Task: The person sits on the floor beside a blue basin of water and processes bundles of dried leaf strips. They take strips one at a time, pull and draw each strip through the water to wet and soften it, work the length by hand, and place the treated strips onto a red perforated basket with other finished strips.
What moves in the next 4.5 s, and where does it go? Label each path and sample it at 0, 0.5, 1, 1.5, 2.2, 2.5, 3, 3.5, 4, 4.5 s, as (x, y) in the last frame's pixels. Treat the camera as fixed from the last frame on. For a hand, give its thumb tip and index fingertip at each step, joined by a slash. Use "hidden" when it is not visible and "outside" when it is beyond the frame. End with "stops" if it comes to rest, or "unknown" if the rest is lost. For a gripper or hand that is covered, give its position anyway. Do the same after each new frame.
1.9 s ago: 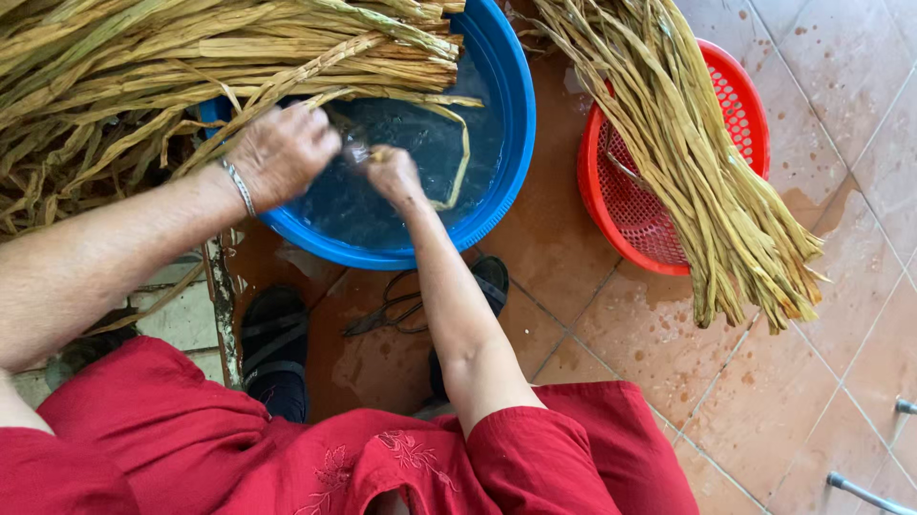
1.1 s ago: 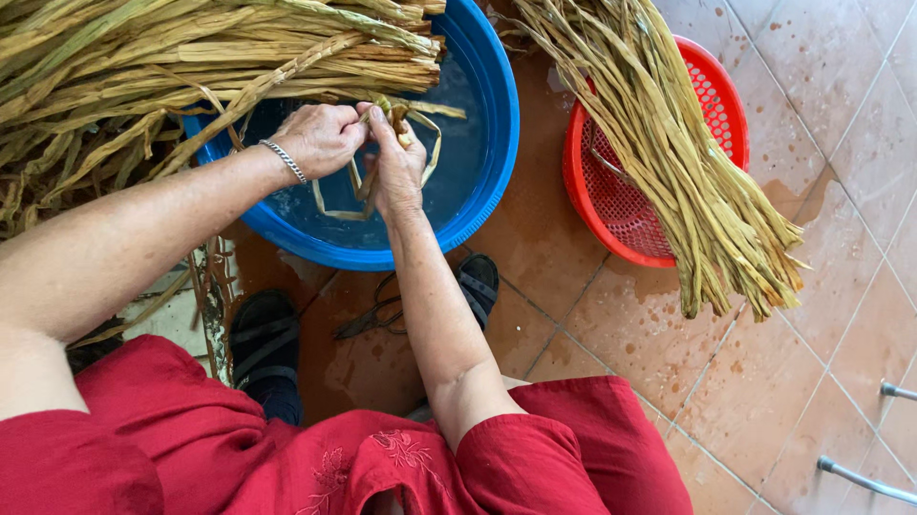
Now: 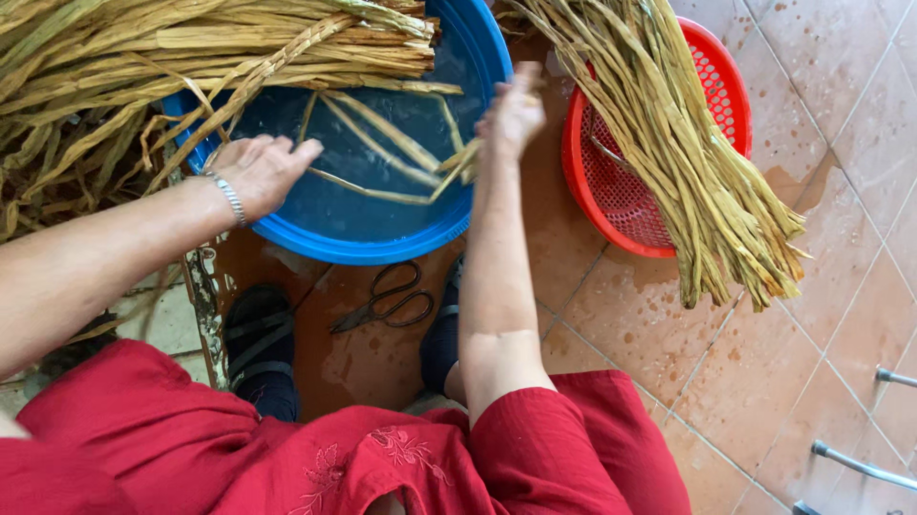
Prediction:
small bunch of dried leaf strips: (415, 157) (388, 162) (401, 162) (393, 153) (437, 143) (444, 145) (354, 157) (352, 159) (347, 175) (400, 140)
left hand: (285, 172)/(302, 164) (282, 171)/(284, 172) (406, 111)/(396, 113) (405, 149)/(393, 156) (322, 197)/(307, 200) (280, 198)/(268, 196) (292, 70)/(267, 36) (305, 119)/(309, 117) (365, 115)/(364, 123) (373, 171)/(363, 167)
right hand: (525, 64)/(505, 91) (439, 75)/(447, 87) (426, 88)/(421, 90) (470, 87)/(457, 92) (610, 96)/(604, 96) (663, 104)/(645, 99) (367, 103)/(370, 111) (386, 96)/(378, 85) (378, 101)/(363, 98) (473, 79)/(463, 82)

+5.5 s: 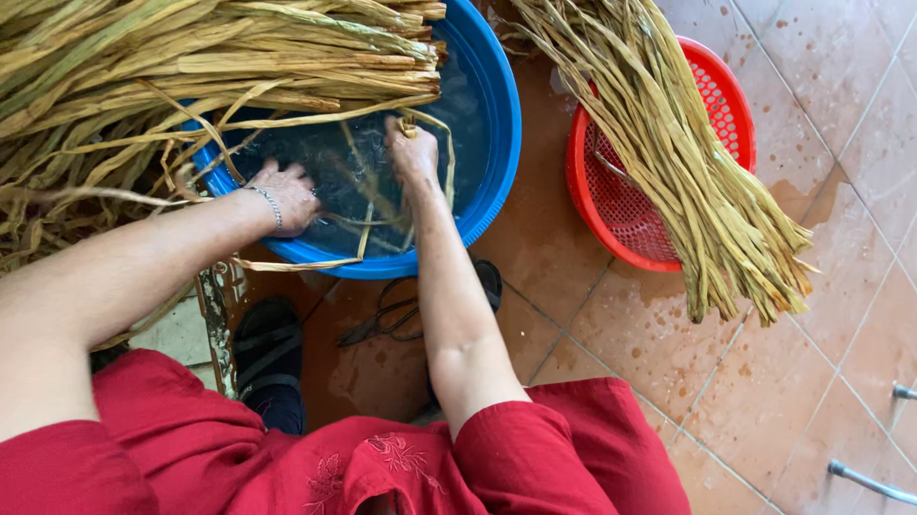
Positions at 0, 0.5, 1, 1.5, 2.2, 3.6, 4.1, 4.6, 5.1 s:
small bunch of dried leaf strips: (370, 186) (368, 178) (366, 196) (412, 167) (400, 161) (428, 161) (440, 157) (443, 144) (399, 170)
left hand: (311, 218)/(306, 210) (315, 196)/(329, 187) (385, 134)/(377, 144) (368, 191)/(348, 195) (279, 185)/(283, 180) (416, 155)/(403, 156) (338, 199)/(327, 200) (253, 184)/(259, 158) (312, 209)/(333, 192)
right hand: (390, 107)/(396, 130) (431, 77)/(437, 99) (391, 121)/(378, 119) (509, 102)/(494, 107) (485, 96)/(478, 89) (505, 101)/(493, 111) (586, 98)/(572, 104) (636, 105)/(631, 103) (371, 166)/(370, 141)

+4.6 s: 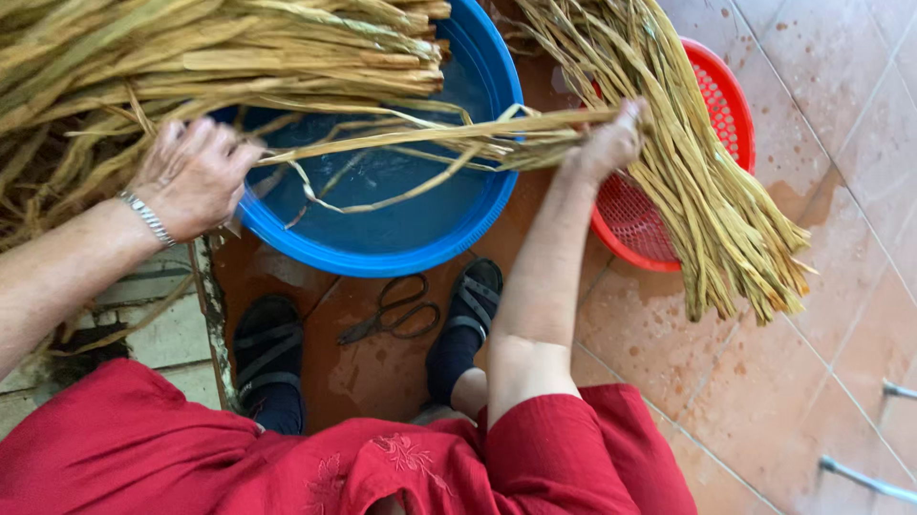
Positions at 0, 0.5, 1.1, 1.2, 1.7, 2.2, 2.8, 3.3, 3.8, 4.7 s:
small bunch of dried leaf strips: (444, 143) (399, 169) (363, 179) (353, 189) (386, 196) (364, 190) (375, 212) (367, 204) (376, 195) (426, 151)
wide pale green leaf strip: hidden hidden hidden hidden hidden hidden (188, 141) (215, 161) (224, 157) (356, 172)
left hand: (253, 181)/(259, 155) (311, 207)/(333, 190) (311, 234)/(323, 195) (303, 231)/(324, 193) (333, 167)/(309, 152) (273, 0)/(269, 3) (337, 175)/(337, 158) (400, 138)/(384, 148) (400, 153)/(393, 170) (321, 205)/(306, 207)
right hand: (638, 106)/(632, 104) (372, 164)/(370, 139) (363, 104)/(379, 118) (358, 92)/(373, 113) (409, 120)/(418, 130) (394, 113)/(390, 116) (399, 139)/(406, 142) (413, 118)/(400, 128) (428, 109)/(419, 114) (575, 68)/(567, 74)

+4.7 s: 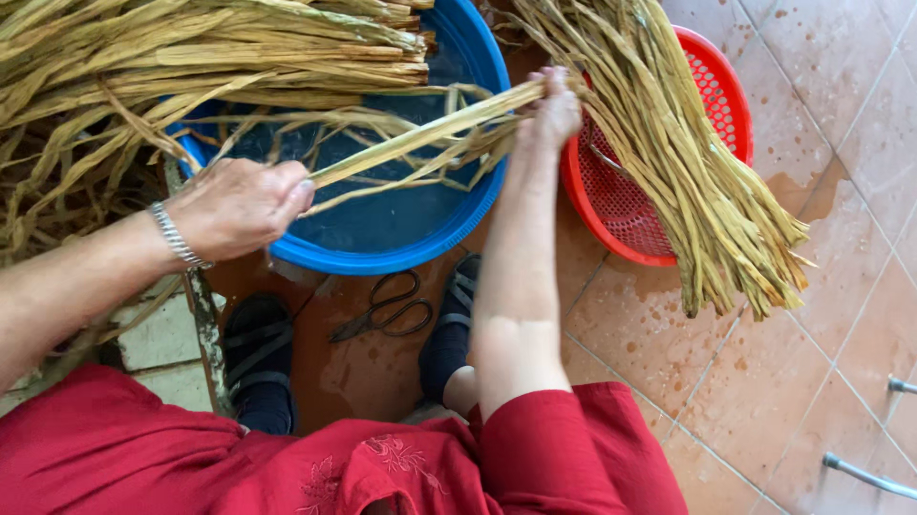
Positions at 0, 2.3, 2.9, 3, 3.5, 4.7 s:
small bunch of dried leaf strips: (415, 146) (527, 95) (361, 193) (367, 177) (345, 174) (507, 101)
left hand: (307, 201)/(292, 204) (315, 192)/(303, 169) (322, 191)/(338, 187) (294, 185)/(318, 173) (320, 245)/(314, 170) (378, 170)/(365, 148)
right hand: (568, 59)/(560, 65) outside/(811, 10) (406, 147)/(410, 131) (432, 130)/(437, 112) (428, 157)/(440, 136) outside

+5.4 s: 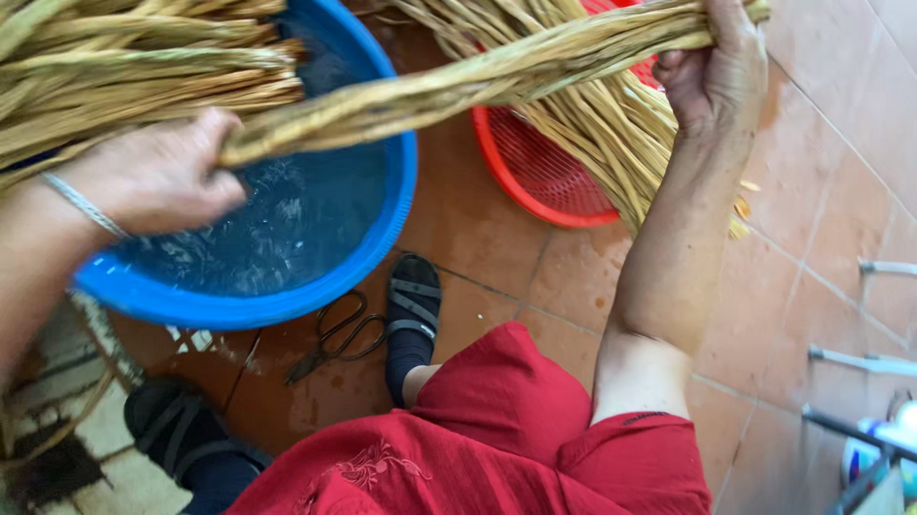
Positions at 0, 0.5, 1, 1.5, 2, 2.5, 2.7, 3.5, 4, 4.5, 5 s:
small bunch of dried leaf strips: (423, 97) (577, 82) (582, 95) (583, 72) (583, 72) (583, 72) (583, 72) hidden hidden hidden hidden
long tan leaf strip: hidden hidden hidden hidden hidden hidden hidden (111, 250) (141, 239) (176, 268) (230, 271)
long yellowish leaf strip: hidden hidden hidden hidden hidden hidden hidden (73, 237) (121, 224) stops
tan leaf strip with brown tip: hidden hidden hidden hidden hidden hidden hidden (87, 255) (227, 293) stops
right hand: outside/(719, 4) (794, 159)/(772, 167) (745, 191)/(758, 205) (520, 106)/(540, 40) (578, 63)/(589, 10) (465, 76)/(463, 54) (414, 113)/(408, 96) (354, 179)/(344, 147) (335, 149)/(331, 117) (348, 102)/(324, 103) (397, 34)/(386, 56)

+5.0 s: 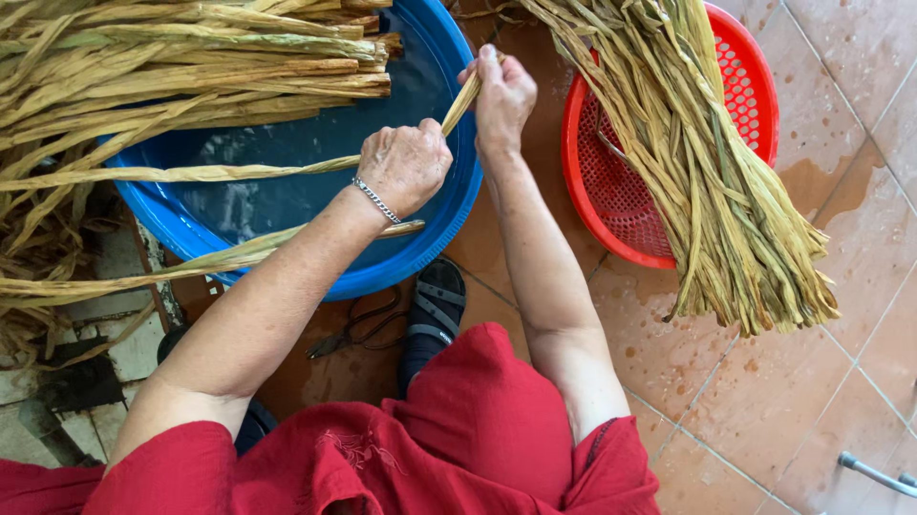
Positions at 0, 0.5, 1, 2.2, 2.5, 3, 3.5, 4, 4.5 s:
long tan leaf strip: (279, 239) (358, 216) (348, 198) (310, 218) (318, 258) (342, 253) (392, 200) (352, 190) (332, 187)
long yellowish leaf strip: (193, 173) (193, 173) (193, 173) (208, 191) (220, 195) (242, 195) (269, 192) (322, 167) (326, 129)
left hand: (440, 138)/(426, 145) (415, 180)/(404, 184) (282, 234)/(266, 239) (363, 137)/(367, 132) (385, 119)/(383, 121) (425, 118)/(420, 115) (417, 147)/(401, 150) (303, 182)/(289, 186) (126, 182)/(124, 171)
right hand: (490, 44)/(475, 63) (595, 8)/(575, 23) (670, 34)/(651, 40) (448, 101)/(437, 103) (437, 94)/(435, 94) (436, 89)/(426, 100) (537, 37)/(527, 55) (622, 34)/(610, 51) (675, 55)/(658, 58)

